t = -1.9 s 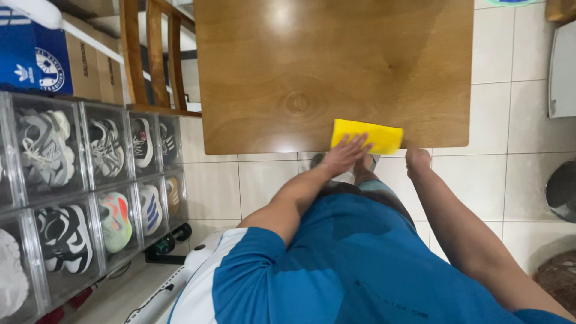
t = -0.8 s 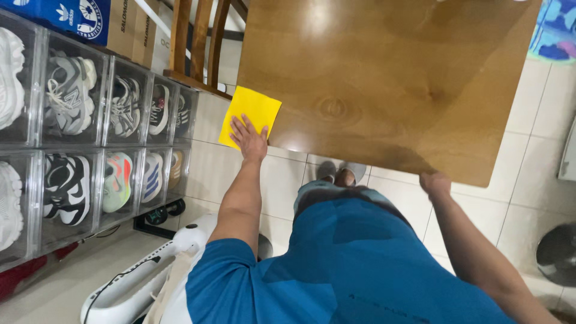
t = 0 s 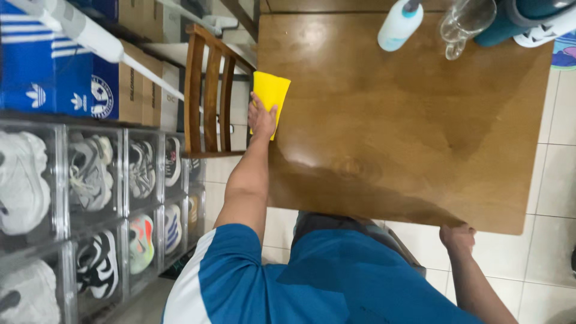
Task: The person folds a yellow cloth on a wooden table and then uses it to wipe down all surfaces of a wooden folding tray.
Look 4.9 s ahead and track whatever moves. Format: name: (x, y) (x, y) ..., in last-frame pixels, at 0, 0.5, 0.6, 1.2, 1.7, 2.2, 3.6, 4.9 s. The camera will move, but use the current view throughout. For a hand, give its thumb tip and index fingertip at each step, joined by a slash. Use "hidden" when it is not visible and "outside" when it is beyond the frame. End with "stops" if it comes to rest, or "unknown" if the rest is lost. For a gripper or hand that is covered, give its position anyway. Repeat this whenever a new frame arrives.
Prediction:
yellow cloth: (269, 101) (286, 39) (300, 38) (340, 85) (307, 52) (409, 166) (351, 200) (179, 169)
left hand: (276, 107)/(250, 92) (305, 47)/(289, 27) (321, 48)/(308, 25) (358, 108)/(351, 80) (331, 61)/(313, 40) (421, 193)/(422, 165) (347, 218)/(352, 199) (166, 184)/(168, 175)
right hand: (442, 222)/(467, 222) (427, 224)/(454, 216) (428, 224)/(455, 213) (440, 220)/(465, 208) (446, 253)/(465, 239) (427, 213)/(428, 189) (374, 213)/(359, 200) (217, 169)/(214, 154)

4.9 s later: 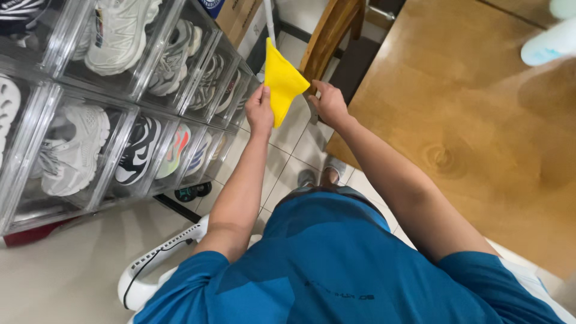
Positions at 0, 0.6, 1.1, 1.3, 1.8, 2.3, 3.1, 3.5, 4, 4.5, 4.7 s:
yellow cloth: (283, 83) (305, 54) (320, 62) (320, 56) (324, 52) (315, 50) (315, 71) (309, 73) (318, 38) (318, 45) (333, 16)
left hand: (267, 89)/(269, 84) (290, 59)/(291, 60) (313, 65)/(309, 44) (313, 71)/(312, 44) (316, 64)/(316, 39) (305, 49)/(307, 40) (305, 73)/(310, 53) (298, 91)/(303, 64) (307, 57)/(317, 28) (307, 65)/(316, 37) (319, 38)/(329, 6)
right hand: (311, 101)/(314, 86) (308, 87)/(310, 72) (315, 87)/(317, 79) (315, 93)/(316, 82) (313, 107)/(310, 89) (316, 110)/(316, 94) (316, 97)/(318, 89) (302, 107)/(304, 99) (291, 99)/(307, 81) (293, 100)/(300, 92) (294, 100)/(312, 89)

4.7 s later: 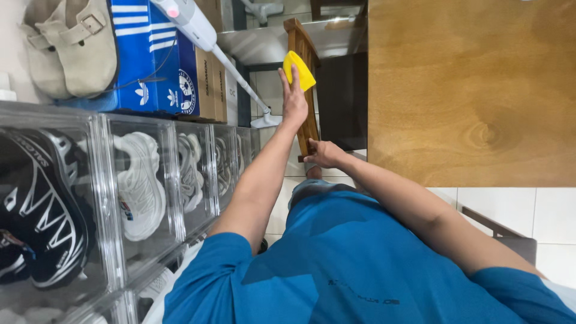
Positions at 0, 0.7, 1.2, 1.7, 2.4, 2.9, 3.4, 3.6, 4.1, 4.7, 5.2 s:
yellow cloth: (299, 71) (279, 16) (296, 26) (300, 61) (306, 105) (309, 135) (299, 130) (293, 134) (296, 128) (294, 128) (293, 122)
left hand: (297, 95)/(292, 67) (283, 36)/(273, 18) (290, 42)/(290, 20) (299, 81)/(291, 52) (301, 121)/(290, 97) (305, 150)/(302, 134) (300, 141)/(294, 132) (290, 139)/(298, 137) (299, 140)/(295, 141) (293, 134)/(290, 134) (295, 126)/(280, 116)
right hand: (305, 160)/(313, 138) (305, 159)/(309, 137) (304, 158)/(309, 138) (305, 157)/(311, 137) (307, 158)/(314, 138) (312, 160)/(309, 149) (309, 157)/(307, 141) (300, 158)/(302, 149) (299, 155)/(301, 148) (297, 157)/(299, 146) (296, 160)/(300, 153)

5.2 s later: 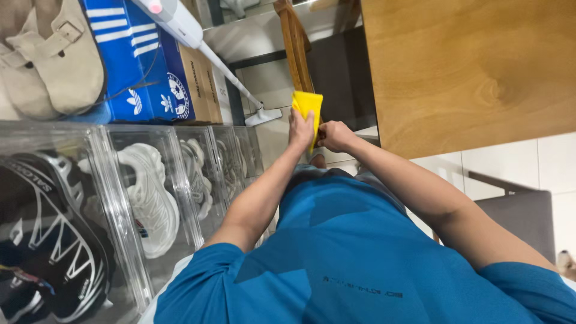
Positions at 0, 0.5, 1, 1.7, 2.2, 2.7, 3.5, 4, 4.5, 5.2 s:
yellow cloth: (308, 108) (306, 102) (299, 86) (291, 51) (284, 50) (303, 105) (297, 111) (294, 108) (292, 104) (274, 40)
left hand: (311, 112)/(294, 104) (308, 104)/(295, 98) (297, 77)/(300, 80) (290, 44)/(286, 51) (276, 35)/(289, 43) (308, 107)/(306, 105) (315, 129)/(316, 124) (311, 120)/(309, 119) (308, 111)/(304, 110) (299, 63)/(292, 42)
right hand: (319, 146)/(321, 137) (318, 143)/(318, 136) (320, 144)/(319, 135) (319, 144)/(319, 131) (318, 146)/(317, 130) (317, 146)/(316, 135) (314, 144)/(326, 149) (313, 145)/(332, 153) stops

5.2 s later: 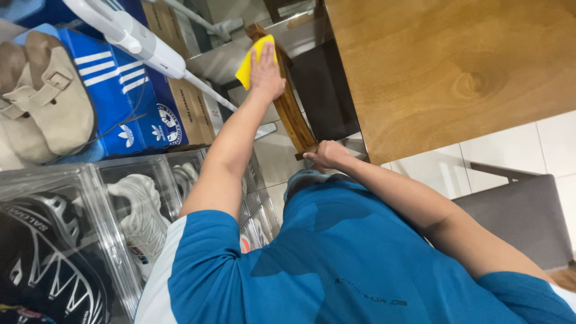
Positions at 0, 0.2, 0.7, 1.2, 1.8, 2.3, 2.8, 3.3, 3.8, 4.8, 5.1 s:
yellow cloth: (256, 61) (266, 52) (278, 73) (284, 77) (300, 123) (292, 144) (299, 147) (297, 137) (306, 131) (304, 101) (294, 85)
left hand: (283, 80)/(274, 60) (279, 69)/(268, 45) (258, 59)/(275, 56) (273, 70)/(286, 73) (288, 116)/(301, 116) (285, 148)/(292, 146) (297, 148)/(305, 145) (298, 141)/(298, 140) (293, 123)/(300, 124) (300, 116)/(296, 97) (293, 97)/(286, 75)
right hand: (304, 155)/(323, 162) (305, 156)/(324, 166) (311, 159)/(321, 161) (312, 158)/(322, 161) (312, 160)/(321, 157) (314, 159)/(317, 150) (315, 159)/(317, 150) stops

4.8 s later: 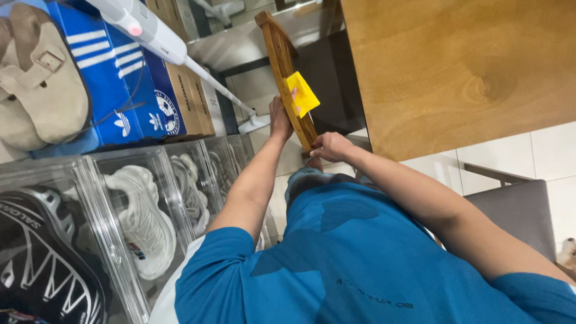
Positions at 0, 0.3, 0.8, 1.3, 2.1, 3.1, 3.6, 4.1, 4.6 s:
yellow cloth: (301, 94) (292, 76) (288, 52) (281, 47) (287, 79) (286, 126) (274, 96) (274, 61) (267, 74)
left hand: (297, 108)/(293, 88) (290, 89)/(284, 66) (283, 62)/(274, 45) (266, 47)/(268, 43) (277, 73)/(275, 76) (295, 132)/(292, 124) (285, 104)/(287, 100) (263, 52)/(272, 52) (273, 71)/(280, 72)

